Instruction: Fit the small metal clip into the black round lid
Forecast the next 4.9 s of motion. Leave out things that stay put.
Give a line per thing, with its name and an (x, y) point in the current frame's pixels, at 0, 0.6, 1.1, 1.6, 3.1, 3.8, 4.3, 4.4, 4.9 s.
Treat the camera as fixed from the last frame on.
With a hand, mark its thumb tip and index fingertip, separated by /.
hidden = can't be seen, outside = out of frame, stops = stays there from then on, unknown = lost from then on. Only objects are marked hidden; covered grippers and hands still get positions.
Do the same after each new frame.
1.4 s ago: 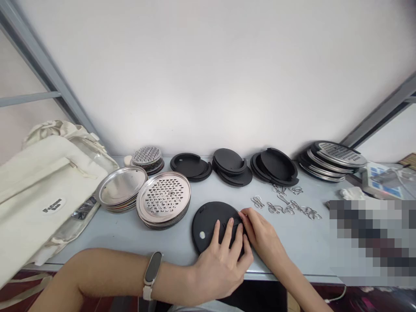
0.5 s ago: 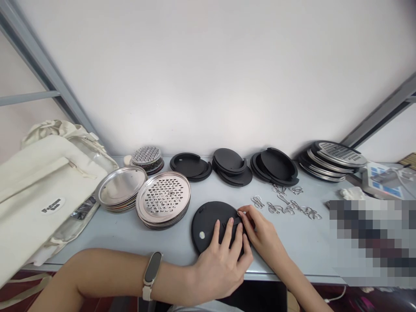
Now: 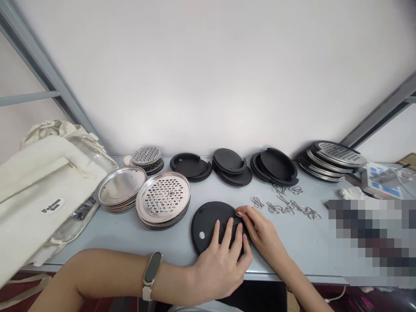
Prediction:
right hand: (242, 214)/(237, 216) (243, 214)/(235, 211) (243, 213)/(237, 214) (243, 214)/(236, 213) (241, 214)/(243, 222) (242, 215)/(242, 221) (243, 215)/(242, 222) (243, 215)/(242, 222) (243, 216)/(240, 220)

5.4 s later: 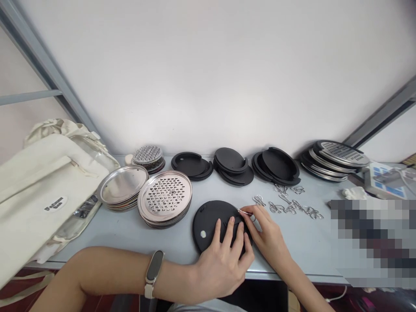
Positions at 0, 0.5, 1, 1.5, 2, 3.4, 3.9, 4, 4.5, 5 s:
right hand: (245, 213)/(241, 214) (244, 213)/(241, 218) (245, 212)/(247, 224) (244, 212)/(248, 224) (245, 212)/(249, 225) (247, 216)/(252, 229) (247, 216)/(250, 228) (247, 216)/(249, 227) (247, 217)/(247, 226) (248, 217)/(256, 230)

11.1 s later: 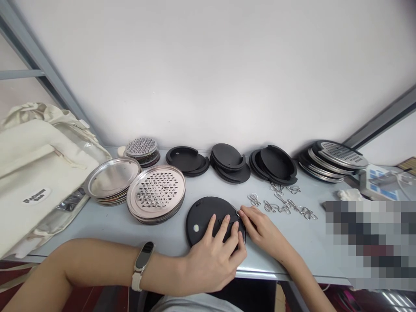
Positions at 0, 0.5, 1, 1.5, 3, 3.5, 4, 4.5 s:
left hand: (238, 264)/(243, 237) (238, 266)/(243, 239) (238, 265)/(243, 239) (238, 266)/(243, 240) (238, 264)/(243, 240) (239, 264)/(243, 239) (234, 256)/(238, 231) (234, 253)/(236, 225)

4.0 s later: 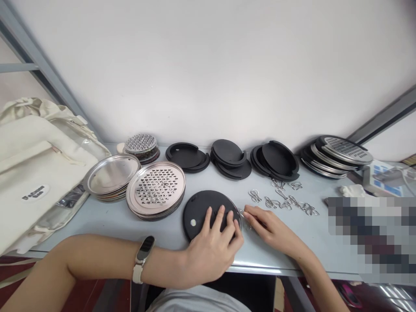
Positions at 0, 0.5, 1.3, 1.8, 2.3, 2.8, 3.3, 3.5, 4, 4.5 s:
black round lid: (212, 221) (210, 218) (212, 228) (212, 231) (211, 232) (210, 233) stops
small metal clip: (242, 214) (244, 211) (242, 211) (236, 207) (236, 210) (233, 213) stops
left hand: (235, 252)/(239, 227) (234, 249)/(237, 221) (231, 252)/(237, 225) (193, 264)/(213, 238) (196, 261)/(211, 238) (199, 264)/(208, 240) (222, 266)/(224, 232) (220, 264)/(222, 232) (221, 265)/(223, 233) (220, 262)/(223, 233)
right hand: (244, 213)/(253, 225) (245, 211)/(251, 222) (245, 212)/(250, 223) (237, 209)/(245, 222) (236, 210)/(244, 223) (235, 214)/(244, 228) (235, 215)/(245, 229) stops

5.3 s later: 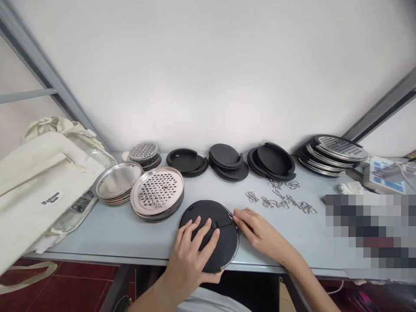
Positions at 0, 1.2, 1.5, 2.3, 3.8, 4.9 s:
right hand: (235, 217)/(240, 230) (236, 217)/(229, 212) (235, 217)/(232, 220) (236, 216)/(232, 219) (236, 215)/(231, 218) (235, 215)/(232, 213)

